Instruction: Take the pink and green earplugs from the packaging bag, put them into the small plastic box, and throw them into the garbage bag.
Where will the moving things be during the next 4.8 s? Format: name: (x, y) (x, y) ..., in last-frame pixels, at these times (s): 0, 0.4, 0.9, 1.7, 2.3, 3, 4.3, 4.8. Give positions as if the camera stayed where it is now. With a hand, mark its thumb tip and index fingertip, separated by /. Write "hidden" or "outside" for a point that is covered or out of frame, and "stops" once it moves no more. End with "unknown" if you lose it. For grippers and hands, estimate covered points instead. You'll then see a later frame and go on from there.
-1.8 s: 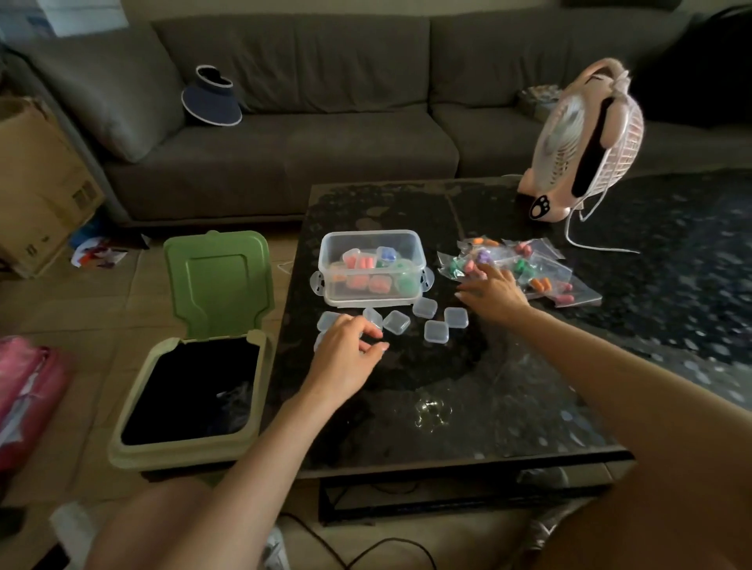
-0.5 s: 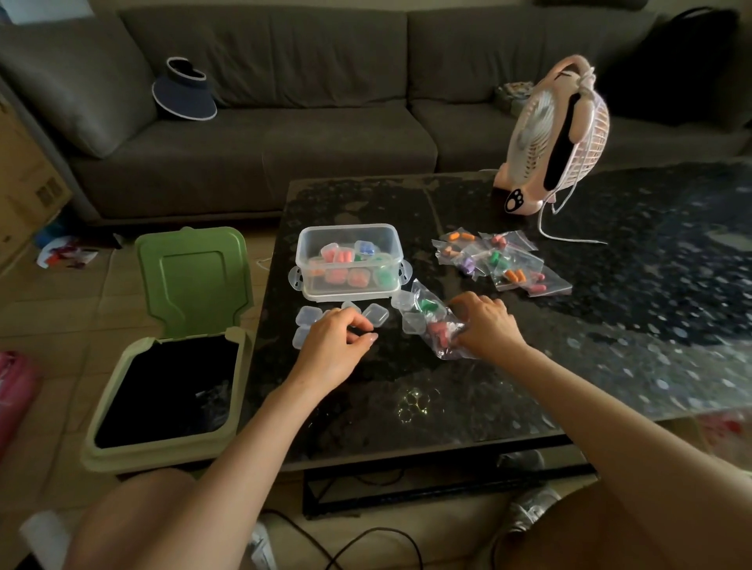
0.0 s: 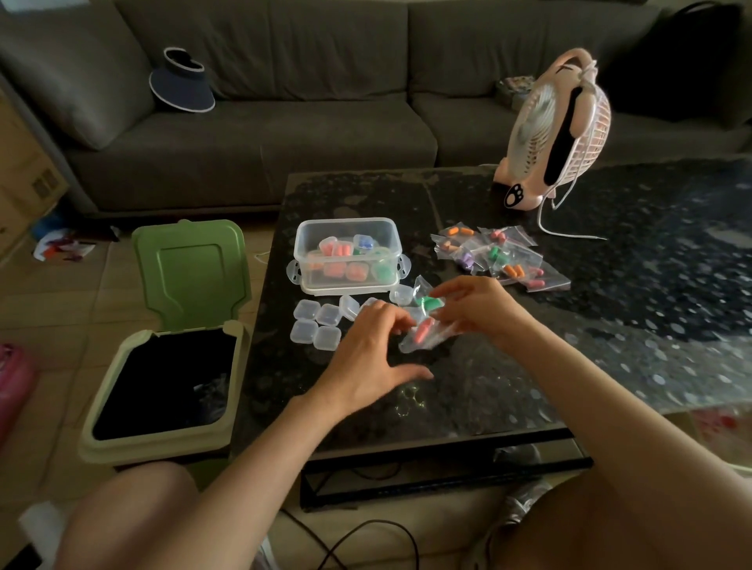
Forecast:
clear zip bag for pink earplugs: (423, 334) (408, 313) (375, 360) (397, 391) (379, 345) (379, 337) (347, 333) (274, 313)
pink foam earplug: hidden hidden hidden (404, 405) (397, 366) (389, 324) (386, 376) (386, 376)
pink foam earplug: hidden hidden hidden (388, 404) (381, 367) (373, 327) (347, 405) (347, 405)
left hand: (433, 372)/(413, 326) (399, 315)/(401, 313) (391, 322)/(369, 331) (394, 353)/(391, 356) (348, 323)/(348, 332) (358, 346)/(364, 355) (377, 345)/(341, 314) (300, 334)/(288, 321)
right hand: (435, 318)/(431, 299) (405, 289)/(403, 301) (388, 333)/(384, 314) (390, 361)/(398, 353) (396, 357)/(389, 325) (406, 317)/(401, 305) (370, 315)/(353, 297) (371, 316)/(363, 296)

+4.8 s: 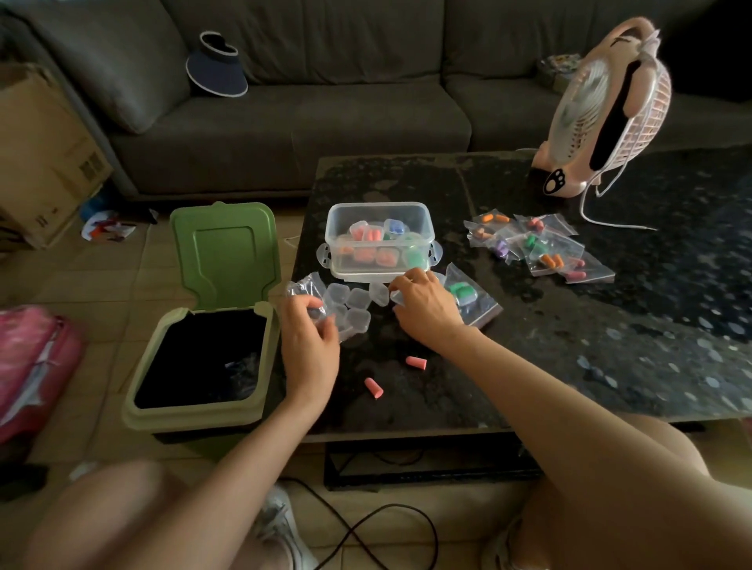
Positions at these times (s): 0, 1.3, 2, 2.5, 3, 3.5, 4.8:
clear zip bag for pink earplugs: (307, 294) (293, 336) stops
small clear plastic box: (378, 294) (389, 322) (367, 317) (353, 305) (360, 308) (368, 319) (373, 314)
pink foam earplug: (416, 362) (416, 362) (410, 356) (403, 346) (396, 336) (399, 316) (391, 310)
pink foam earplug: (374, 387) (374, 387) (374, 387) (374, 383) (389, 341) (392, 319) hidden
left hand: (330, 317)/(319, 303) (407, 335)/(386, 313) (392, 332)/(369, 303) (375, 317)/(348, 289) (378, 321)/(355, 293) (386, 332)/(368, 310) (393, 334)/(373, 302)
right hand: (401, 302)/(393, 281) (391, 323)/(384, 303) (407, 356)/(402, 347) (369, 385)/(363, 379) (390, 345)/(374, 326) (394, 326)/(378, 303) (388, 317)/(387, 307)

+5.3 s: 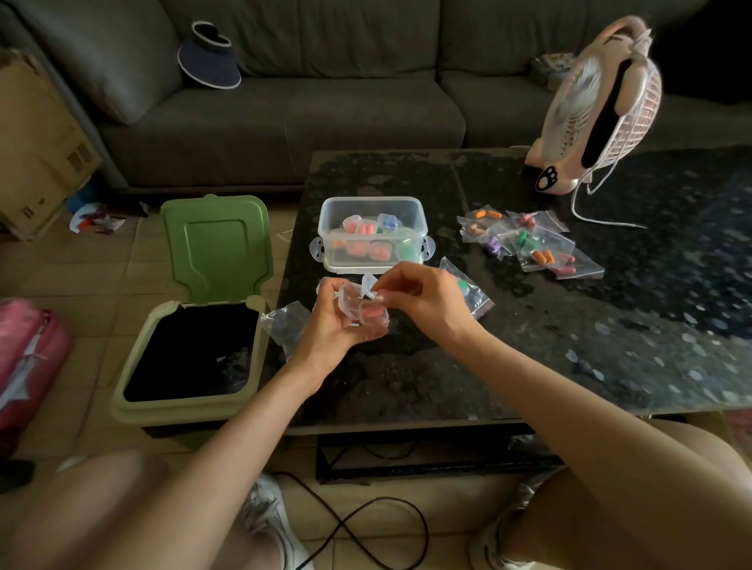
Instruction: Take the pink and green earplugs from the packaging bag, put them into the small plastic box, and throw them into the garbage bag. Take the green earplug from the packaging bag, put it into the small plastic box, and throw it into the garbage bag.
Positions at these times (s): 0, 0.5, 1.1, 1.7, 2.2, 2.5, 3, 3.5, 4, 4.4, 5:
clear zip bag for pink earplugs: (287, 326) (287, 326) (287, 326) (287, 326) (287, 326) (289, 316) (222, 302) hidden hidden hidden hidden
clear zip bag for green earplugs: (468, 291) (468, 291) (468, 291) (468, 291) (468, 291) (468, 291) (468, 291) (468, 291) (457, 306) (419, 311) (395, 336)
small clear plastic box: (367, 309) (365, 308) (368, 304) (385, 294) (390, 220) (383, 225) hidden hidden hidden hidden hidden
left hand: (387, 332)/(358, 294) (393, 328)/(358, 291) (391, 322)/(364, 285) (379, 303)/(358, 279) (353, 326)/(331, 319) (334, 348)/(316, 336) (225, 297)/(221, 304) (211, 316)/(203, 316) (333, 299)/(337, 297) (423, 343)/(411, 298) (384, 302)/(386, 300)
right hand: (376, 297)/(378, 291) (370, 302)/(378, 296) (375, 289)/(380, 286) (390, 303)/(387, 280) (397, 217)/(395, 221) (388, 221)/(387, 213) (379, 268)/(373, 265) (422, 273)/(418, 262) (465, 300)/(468, 274) (435, 304)/(427, 282) (400, 314)/(395, 298)

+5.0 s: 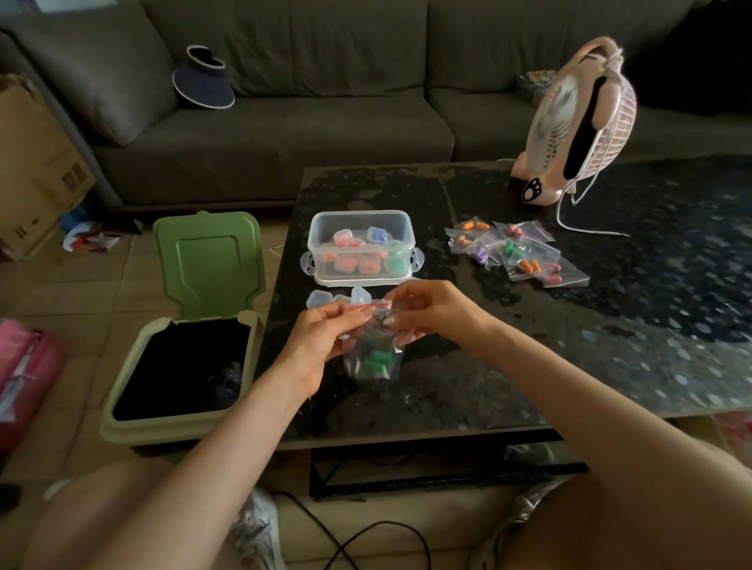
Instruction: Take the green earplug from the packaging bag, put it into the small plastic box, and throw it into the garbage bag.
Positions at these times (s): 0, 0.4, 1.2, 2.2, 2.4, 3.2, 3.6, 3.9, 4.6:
clear zip bag for green earplugs: (374, 347) (363, 356) (377, 375) (384, 356) (384, 345) (377, 330) (389, 316) (418, 344) (418, 381)
green foam earplug: (375, 365) (363, 377) (377, 395) hidden hidden (362, 345) (368, 344) (361, 349) (382, 371)
green foam earplug: (381, 357) (368, 369) (382, 388) hidden hidden (367, 341) hidden hidden hidden
left hand: (371, 314)/(374, 312) (376, 325)/(350, 334) (388, 345)/(387, 341) (360, 321)/(357, 334) (360, 322)/(355, 336) (359, 322)/(362, 344) (359, 315)/(364, 332) (360, 311)/(367, 325) (369, 313)/(376, 323)
right hand: (388, 326)/(383, 310) (381, 336)/(378, 317) (390, 349)/(389, 347) (409, 372)/(408, 349) (413, 348)/(398, 327) (400, 309)/(405, 309) (408, 286)/(413, 287) (431, 307)/(433, 309) (406, 315)/(408, 296)

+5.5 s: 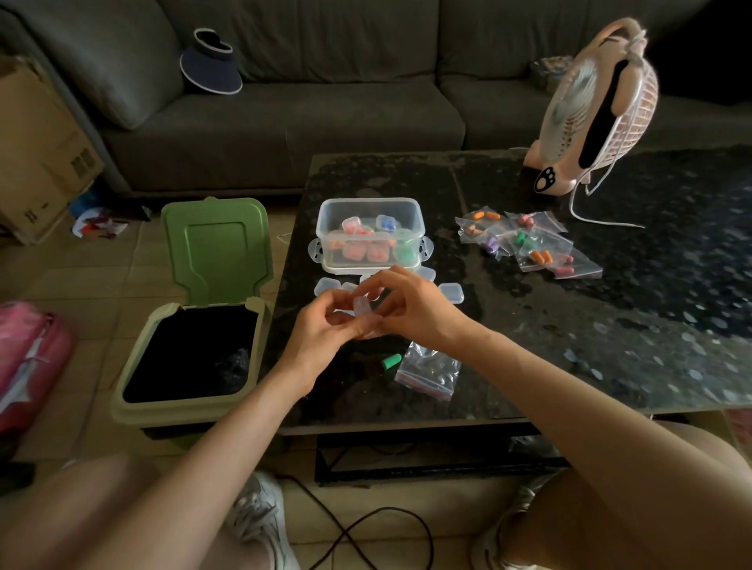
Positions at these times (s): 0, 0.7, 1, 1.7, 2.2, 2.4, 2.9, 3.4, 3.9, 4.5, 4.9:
clear zip bag for green earplugs: (429, 369) (429, 369) (429, 369) (429, 369) (429, 369) (429, 369) (429, 369) (429, 369) (429, 369) (430, 355) (336, 289)
small clear plastic box: (364, 308) (356, 299) (341, 304) (361, 306) (347, 306) (345, 310) (359, 318) (361, 321) (385, 298) (384, 215) (404, 228)
green foam earplug: (391, 361) (391, 361) (388, 361) (367, 305) (357, 315) (353, 319) (369, 332) (369, 329) hidden hidden hidden
left hand: (379, 310)/(366, 300) (362, 305)/(343, 291) (351, 307)/(329, 289) (373, 318)/(352, 291) (355, 318)/(335, 294) (352, 324)/(332, 299) (371, 338)/(357, 306) (379, 340)/(364, 306) (391, 340)/(371, 327) (413, 372)/(408, 372) (317, 299)/(319, 296)
right hand: (366, 329)/(355, 294) (371, 319)/(371, 284) (382, 368)/(378, 347) (374, 305)/(372, 299) (374, 308)/(379, 301) (370, 325)/(378, 317) (368, 317)/(370, 313) (362, 295)/(369, 302) (383, 295)/(390, 286) (392, 201)/(396, 203) (403, 235)/(400, 233)

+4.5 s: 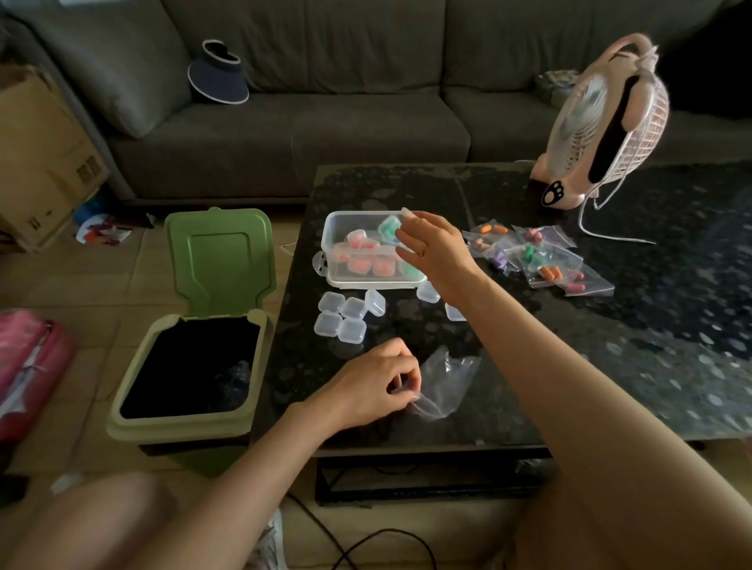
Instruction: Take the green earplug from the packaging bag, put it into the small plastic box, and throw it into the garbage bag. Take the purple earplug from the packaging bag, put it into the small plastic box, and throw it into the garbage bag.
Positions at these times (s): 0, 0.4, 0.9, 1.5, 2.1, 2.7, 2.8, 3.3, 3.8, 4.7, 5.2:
clear zip bag for green earplugs: (443, 383) (345, 311) (203, 349) hidden hidden hidden hidden hidden hidden hidden hidden
clear zip bag with purple earplugs: (499, 260) (499, 260) (499, 260) (499, 260) (499, 260) (499, 260) (506, 257) (483, 274) (412, 353) (400, 378) (387, 374)
small clear plastic box: (391, 229) (412, 242) stops
left hand: (421, 394)/(415, 393) (322, 316)/(325, 313) (182, 352)/(185, 349) (289, 307)/(287, 300) (425, 315)/(424, 307) (429, 316)/(429, 308) (420, 316)/(421, 309) (388, 329)/(390, 324) (403, 326)/(400, 334) (406, 351)/(404, 331) (397, 343)/(394, 328)
right hand: (400, 216)/(404, 217) (411, 251)/(408, 249) (402, 282)/(400, 280) (421, 293)/(419, 290) (475, 292)/(485, 276) (484, 289)/(496, 269) (485, 288)/(502, 267) (480, 294)/(488, 299) (444, 400)/(410, 376) (412, 364)/(417, 360) (407, 357)/(418, 331)

